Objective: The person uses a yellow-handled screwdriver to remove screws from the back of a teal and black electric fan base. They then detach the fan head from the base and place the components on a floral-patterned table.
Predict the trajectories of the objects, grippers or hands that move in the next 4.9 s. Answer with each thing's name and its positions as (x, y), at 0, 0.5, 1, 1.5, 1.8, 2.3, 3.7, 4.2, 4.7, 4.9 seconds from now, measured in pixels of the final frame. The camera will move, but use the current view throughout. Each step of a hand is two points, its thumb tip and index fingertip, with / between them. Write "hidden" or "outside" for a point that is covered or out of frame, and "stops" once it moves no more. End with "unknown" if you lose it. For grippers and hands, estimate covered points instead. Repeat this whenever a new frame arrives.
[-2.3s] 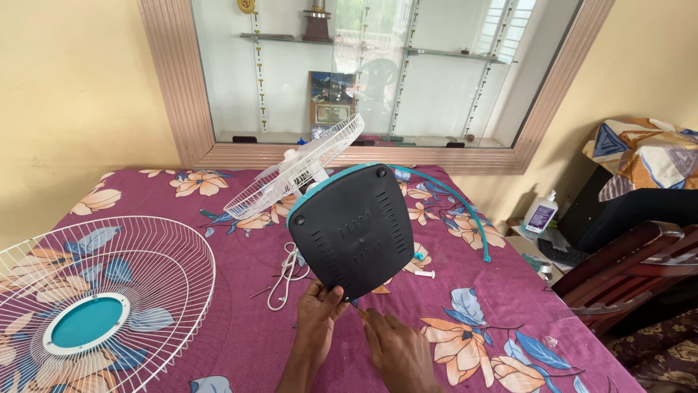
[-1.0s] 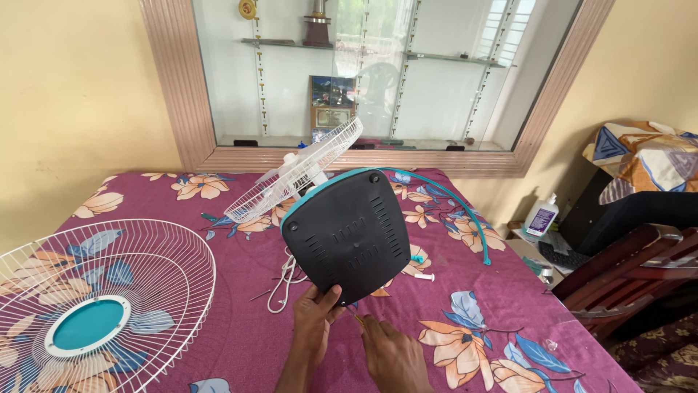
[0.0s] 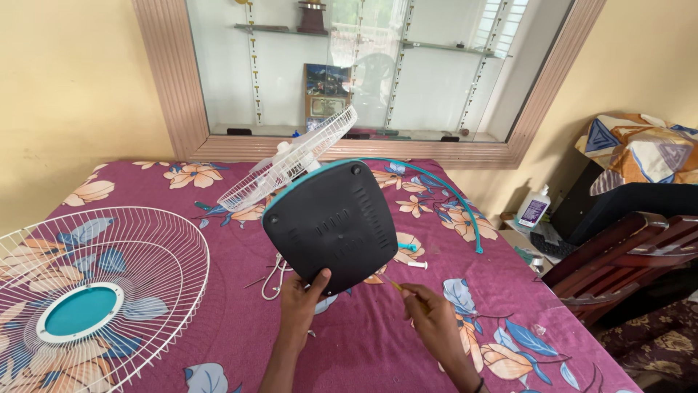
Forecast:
yellow-handled screwdriver: (399, 288) (367, 309) (344, 301) (342, 299) (341, 302) (345, 301) (348, 313) (377, 292) (384, 299) (380, 301)
left hand: (327, 271)/(327, 274) (310, 269)/(313, 259) (309, 267)/(313, 263) (292, 261)/(314, 260) (280, 263)/(309, 261) (285, 262)/(320, 264) (295, 269)/(318, 266) (293, 264)/(313, 255) (329, 275)/(334, 275) (325, 272)/(319, 264)
right hand: (407, 296)/(400, 288) (369, 319)/(366, 302) (352, 317)/(346, 299) (352, 311)/(348, 297) (347, 317)/(345, 301) (352, 320)/(346, 298) (355, 315)/(340, 316) (383, 301)/(374, 294) (384, 311)/(381, 294) (383, 310)/(380, 297)

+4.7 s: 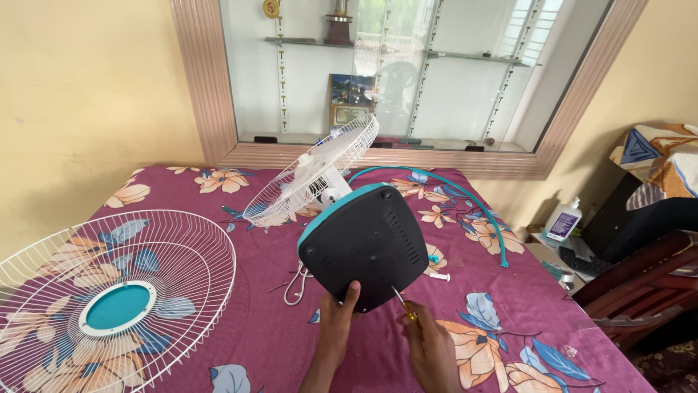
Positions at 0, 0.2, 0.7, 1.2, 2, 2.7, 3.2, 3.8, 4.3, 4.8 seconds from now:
teal and black table fan: (347, 218) (338, 215) (319, 211) (317, 221) (328, 229) (329, 234) (328, 232) (327, 233) (330, 235) (330, 239)
yellow-handled screwdriver: (409, 310) (405, 311) (401, 329) (418, 315) (418, 331) (419, 334) (427, 341) (441, 352) stops
left hand: (354, 283)/(358, 283) (350, 279)/(344, 271) (315, 270)/(303, 260) (326, 278)/(316, 273) (347, 296)/(327, 286) (339, 323)/(325, 328) (300, 295)/(286, 286) (317, 292)/(303, 282) (272, 290)/(284, 273) (255, 280)/(273, 271)
right hand: (408, 322)/(405, 304) (407, 321)/(404, 307) (399, 336)/(397, 322) (413, 320)/(415, 310) (413, 335)/(417, 325) (409, 335)/(413, 321) (407, 316)/(419, 291) (383, 289)/(386, 261) (382, 297)/(385, 271) (371, 319)/(380, 291)

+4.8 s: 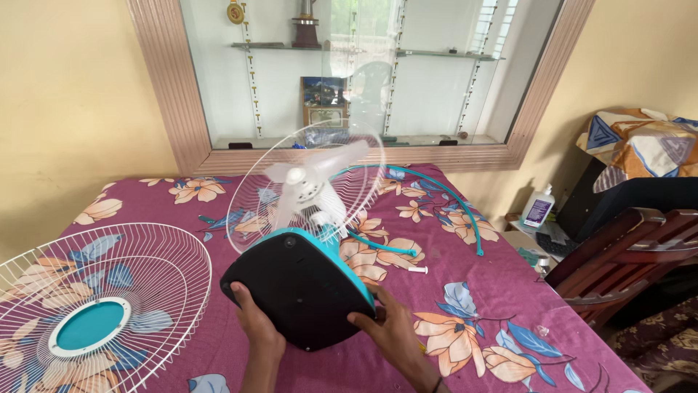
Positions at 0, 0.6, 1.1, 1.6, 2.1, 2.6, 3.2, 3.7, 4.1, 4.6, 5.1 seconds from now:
teal and black table fan: (308, 240) (294, 239) (296, 240) (306, 241) (303, 240) (298, 239) (299, 237) (295, 235) (288, 234) stops
left hand: (234, 285)/(255, 276) (218, 275)/(238, 268) (235, 282)/(253, 278) (252, 286)/(276, 293) (245, 287)/(245, 281) (237, 282)/(236, 274) (320, 302)/(288, 279) (302, 280)/(285, 249) (338, 317)/(276, 277) (326, 316)/(263, 277) (327, 315)/(277, 280)
right hand: (350, 316)/(359, 288) (343, 329)/(345, 299) (364, 316)/(356, 304) (380, 314)/(370, 305) (374, 313)/(367, 302) (362, 319)/(357, 306) (360, 319)/(355, 306) (343, 324)/(344, 306) (351, 298)/(348, 290) (345, 257)/(343, 255) (311, 243)/(299, 255)

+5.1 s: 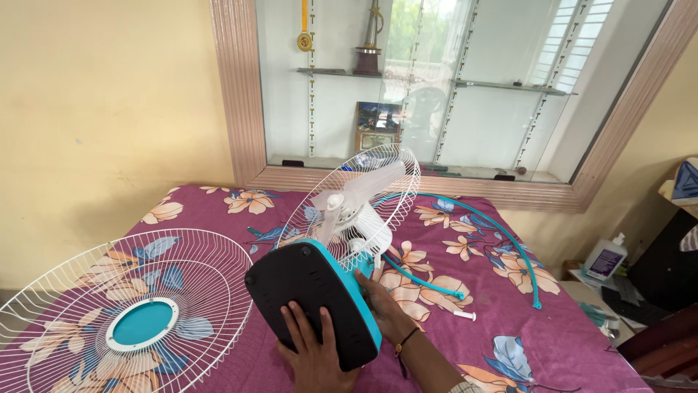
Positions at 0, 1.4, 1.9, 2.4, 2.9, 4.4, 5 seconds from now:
teal and black table fan: (332, 255) (354, 270) (361, 273) (361, 269) (361, 269) (352, 275) (352, 273)
yellow-handled screwdriver: outside outside outside (465, 382) (459, 376) (496, 358) hidden
left hand: (369, 352)/(321, 306) (367, 360)/(318, 305) (383, 369)/(332, 313) (405, 387)/(403, 359) (432, 355)/(427, 311) (380, 307)/(375, 272) (377, 304)/(367, 277)
right hand: (358, 271)/(343, 281) (386, 301)/(393, 293) (460, 342)/(458, 331) (440, 386)/(446, 362) (444, 377)/(443, 366) (486, 360)/(491, 350) (469, 328)/(477, 305)

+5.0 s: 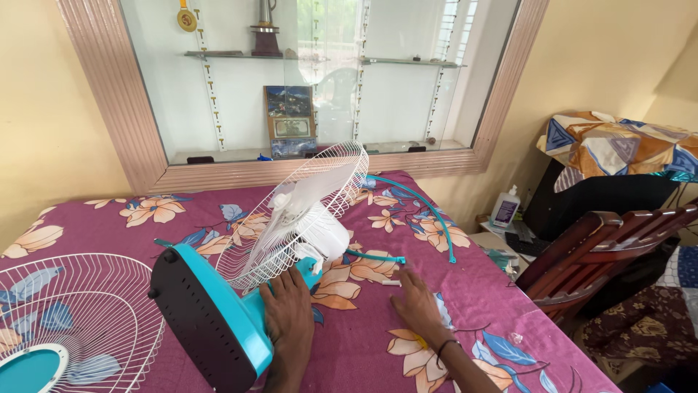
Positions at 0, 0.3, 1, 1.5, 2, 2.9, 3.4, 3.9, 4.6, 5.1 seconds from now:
teal and black table fan: (264, 271) (260, 265) (273, 270) (293, 274) (300, 281) stops
left hand: (299, 295)/(284, 271) (298, 291)/(286, 268) (298, 298)/(288, 276) (304, 319)/(304, 288) (311, 330)/(306, 286) (308, 323)/(305, 283) (307, 317)/(302, 292) stops
right hand: (392, 296)/(396, 273) (391, 298)/(391, 289) (339, 273)/(337, 248) (339, 308)/(336, 287) (340, 305)/(331, 294) (356, 301)/(355, 289) (338, 303)/(343, 298) (350, 300)/(355, 285) (343, 298)/(348, 299) (358, 318)/(336, 295)

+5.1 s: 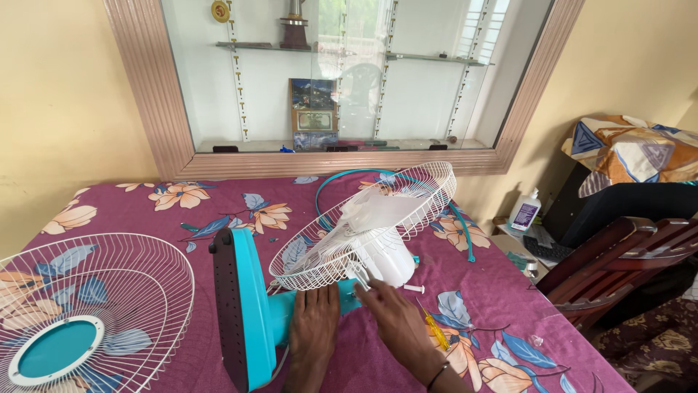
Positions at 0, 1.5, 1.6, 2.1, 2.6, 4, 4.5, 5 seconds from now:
left hand: (329, 307)/(325, 278) (332, 315)/(326, 271) (330, 313)/(327, 273) (328, 323)/(328, 274) (331, 322)/(326, 277) (334, 319)/(327, 270) (331, 309)/(321, 266) (330, 309)/(321, 268)
right hand: (379, 310)/(359, 286) (360, 304)/(361, 277) (358, 311)/(349, 289) (346, 308)/(349, 302) (372, 311)/(354, 286) (372, 296)/(369, 284) (368, 306)/(340, 290) (342, 298)/(342, 286)

